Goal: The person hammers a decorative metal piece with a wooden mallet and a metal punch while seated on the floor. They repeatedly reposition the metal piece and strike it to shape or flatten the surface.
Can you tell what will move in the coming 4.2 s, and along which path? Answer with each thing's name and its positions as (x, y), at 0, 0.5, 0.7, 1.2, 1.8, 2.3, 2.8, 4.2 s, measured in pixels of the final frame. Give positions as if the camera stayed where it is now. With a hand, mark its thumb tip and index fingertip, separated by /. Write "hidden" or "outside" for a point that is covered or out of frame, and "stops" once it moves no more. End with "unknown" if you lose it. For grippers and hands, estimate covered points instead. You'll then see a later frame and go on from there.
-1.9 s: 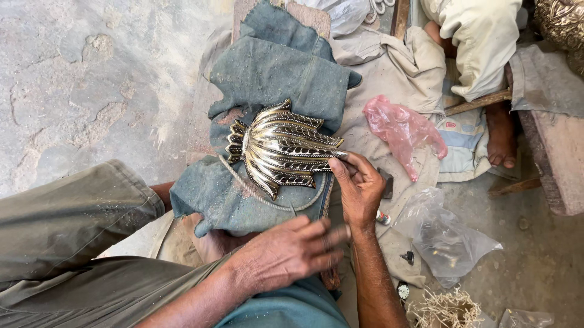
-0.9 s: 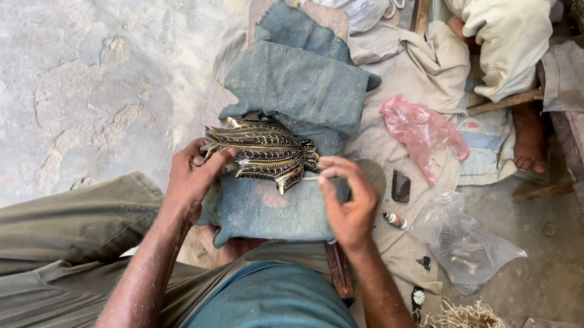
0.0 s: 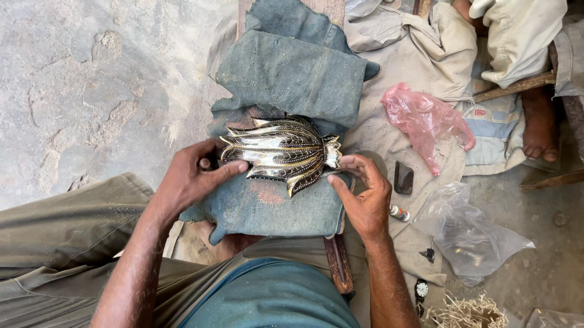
engraved brass lotus-shaped piece: (281, 153) (279, 154) (276, 142) stops
thin rope loop: (334, 171) (327, 172) (331, 172) (294, 211) (290, 152) (276, 150) (328, 154) (328, 154)
flat wooden mallet: (339, 264) (339, 264) (339, 264) (339, 264) (339, 264) (339, 264) (339, 264) (441, 54)
metal punch: (204, 164) (209, 167) (210, 169) (265, 236) (219, 168) hidden hidden (322, 132)
left hand: (243, 171)/(228, 158) (239, 169)/(234, 165) (236, 176)/(223, 168) (274, 229)/(269, 216) (245, 157)/(231, 157) (229, 151)/(219, 144) (195, 167)/(202, 146) (312, 159)/(319, 127)
right hand: (331, 176)/(344, 161) (329, 179)/(341, 168) (332, 178)/(348, 163) (333, 180)/(338, 172) (345, 155)/(348, 149) (338, 152)/(333, 141) (337, 190)/(337, 177) (394, 108)/(409, 91)

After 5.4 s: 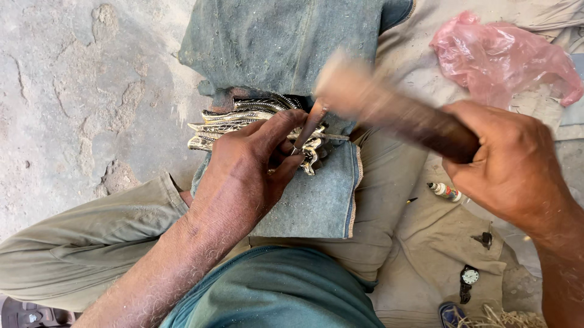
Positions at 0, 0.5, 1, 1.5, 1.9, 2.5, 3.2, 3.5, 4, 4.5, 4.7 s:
flat wooden mallet: (401, 114) (425, 85) (391, 123) (391, 106) (398, 123) (408, 168) (440, 163) (394, 176) (393, 184) (437, 173) (399, 184)
metal punch: (309, 126) (305, 125) (303, 131) (301, 131) (300, 141) (321, 152) (317, 156) (316, 157) (320, 162) stops
left hand: (298, 161)/(304, 115) (296, 162)/(302, 112) (293, 166)/(299, 117) (292, 171)/(295, 119) (288, 171)/(294, 124) (293, 177)/(317, 140) (291, 182)/(314, 138) (291, 183)/(315, 140) (290, 184)/(322, 145) stops
right hand: (441, 150)/(438, 131) (440, 151)/(441, 130) (444, 155)/(444, 135) (439, 153)/(439, 128) (451, 173)/(454, 144) (434, 207)/(444, 181) (423, 206)/(434, 185) (424, 205)/(431, 184) (430, 215)/(437, 192) (434, 215)/(445, 194) (434, 220)/(441, 202)

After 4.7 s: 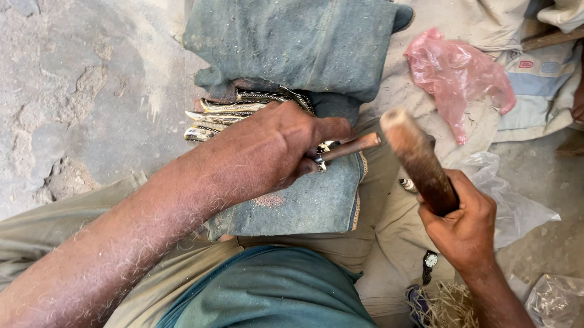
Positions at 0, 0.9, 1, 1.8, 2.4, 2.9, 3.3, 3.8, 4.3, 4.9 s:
flat wooden mallet: (421, 162) (432, 187) (433, 184) (493, 141) (494, 151) (478, 161) (547, 215) (479, 182) (427, 159) (417, 168)
metal punch: (350, 147) (287, 125) (283, 134) (295, 152) (302, 153) (307, 155) (306, 156) (287, 157) (287, 153) (291, 156)
left hand: (324, 165)/(356, 131) (281, 164)/(297, 124) (274, 173)/(285, 136) (273, 181)/(296, 134) (275, 180)/(302, 132) (274, 180)/(304, 135) (276, 179)/(304, 136) (267, 182)/(287, 140) stops
right hand: (423, 201)/(430, 184) (401, 210)/(412, 191) (411, 209)/(420, 183) (420, 218)/(442, 188) (428, 224)/(455, 202) (431, 222)/(456, 203) (457, 205)/(473, 202) (436, 235)/(449, 204) (436, 202)/(460, 157) (446, 209)/(468, 157)

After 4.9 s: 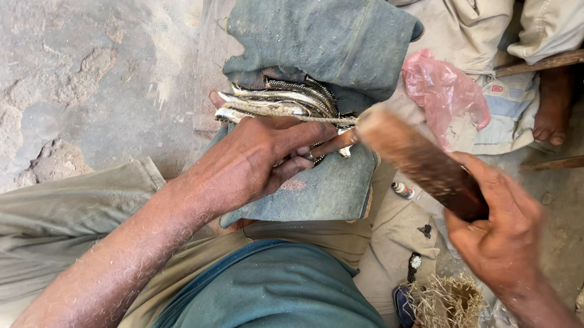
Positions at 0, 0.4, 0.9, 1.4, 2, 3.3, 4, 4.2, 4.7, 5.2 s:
flat wooden mallet: (425, 166) (424, 161) (438, 155) (486, 149) (451, 139) (423, 148) (420, 153) (418, 155) (490, 143) (473, 187)
metal punch: (334, 144) (337, 143) (333, 143) (333, 146) (333, 153) (353, 149) (355, 148) (355, 146) (352, 145) (348, 134)
left hand: (308, 166)/(335, 128) (308, 166)/(335, 131) (306, 165)/(335, 127) (309, 164)/(342, 129) (309, 165)/(337, 139) (329, 164)/(356, 138) (328, 163)/(353, 136) (328, 163)/(349, 138) (325, 160)/(354, 130) (328, 154)/(346, 126)
right hand: (448, 201)/(470, 156) (444, 197)/(463, 160) (447, 196)/(462, 157) (449, 191)/(470, 170) (428, 183)/(455, 164) (422, 187)/(436, 167) (419, 183)/(430, 161) (418, 184)/(433, 160) (419, 181)/(433, 157) (397, 180)/(431, 169)

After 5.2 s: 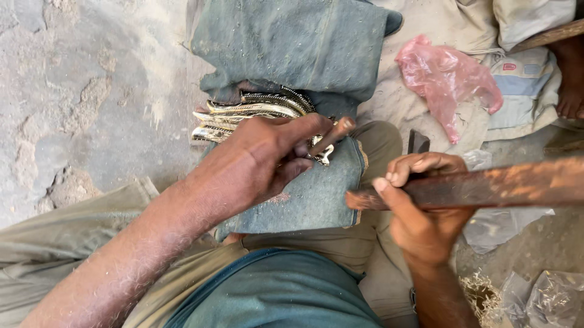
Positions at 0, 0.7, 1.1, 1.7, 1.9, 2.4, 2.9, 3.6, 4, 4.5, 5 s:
flat wooden mallet: (474, 190) (508, 162) (421, 154) (434, 155) (424, 165) (470, 171) (433, 186) (485, 153) (516, 173) (499, 133) (434, 155)
metal punch: (330, 138) (343, 139) (349, 143) (343, 147) (347, 148) (348, 157) (353, 162) (296, 136) (298, 150) (306, 159) (310, 157)
left hand: (311, 161)/(328, 129) (313, 161)/(340, 124) (318, 163)/(352, 125) (319, 167)/(349, 128) (316, 171)/(350, 132) (315, 173)/(353, 142) (316, 178)/(359, 144) (287, 173)/(292, 142) (280, 179)/(302, 138) (277, 185)/(309, 147) (282, 183)/(309, 145)
right hand: (390, 184)/(426, 170) (432, 187)/(447, 174) (426, 192)/(435, 180) (427, 199)/(436, 187) (425, 200)/(436, 191) (423, 204)/(435, 192) (425, 208)/(438, 202) (402, 204)/(420, 186) (432, 192)/(455, 176) (430, 196)/(441, 167) (442, 190)/(453, 163)

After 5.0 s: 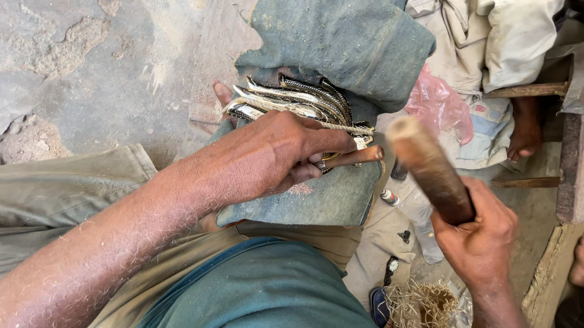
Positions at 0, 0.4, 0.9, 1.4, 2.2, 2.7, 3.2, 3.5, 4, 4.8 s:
flat wooden mallet: (432, 171) (438, 172) (514, 158) (434, 173) (443, 166) (501, 140) (492, 145) (461, 151) (444, 142) (521, 134)
metal punch: (353, 158) (353, 157) (351, 154) (351, 152) (354, 150) (351, 150) (352, 148) (349, 149) (337, 148) (351, 108)
left hand: (317, 178)/(355, 147) (317, 176)/(358, 144) (315, 177)/(359, 138) (314, 176)/(351, 142) (320, 177)/(355, 137) (320, 177)/(350, 143) (320, 177)/(352, 142) (318, 178)/(356, 140) (317, 169)/(355, 133) (330, 142)/(347, 104)
right hand: (433, 201)/(447, 181) (437, 202)/(452, 181) (438, 203)/(457, 177) (437, 202)/(451, 178) (442, 196)/(454, 172) (451, 196)/(461, 174) (454, 198)/(463, 174) (457, 197)/(467, 174) (457, 195)/(473, 171) (436, 182)/(456, 166)

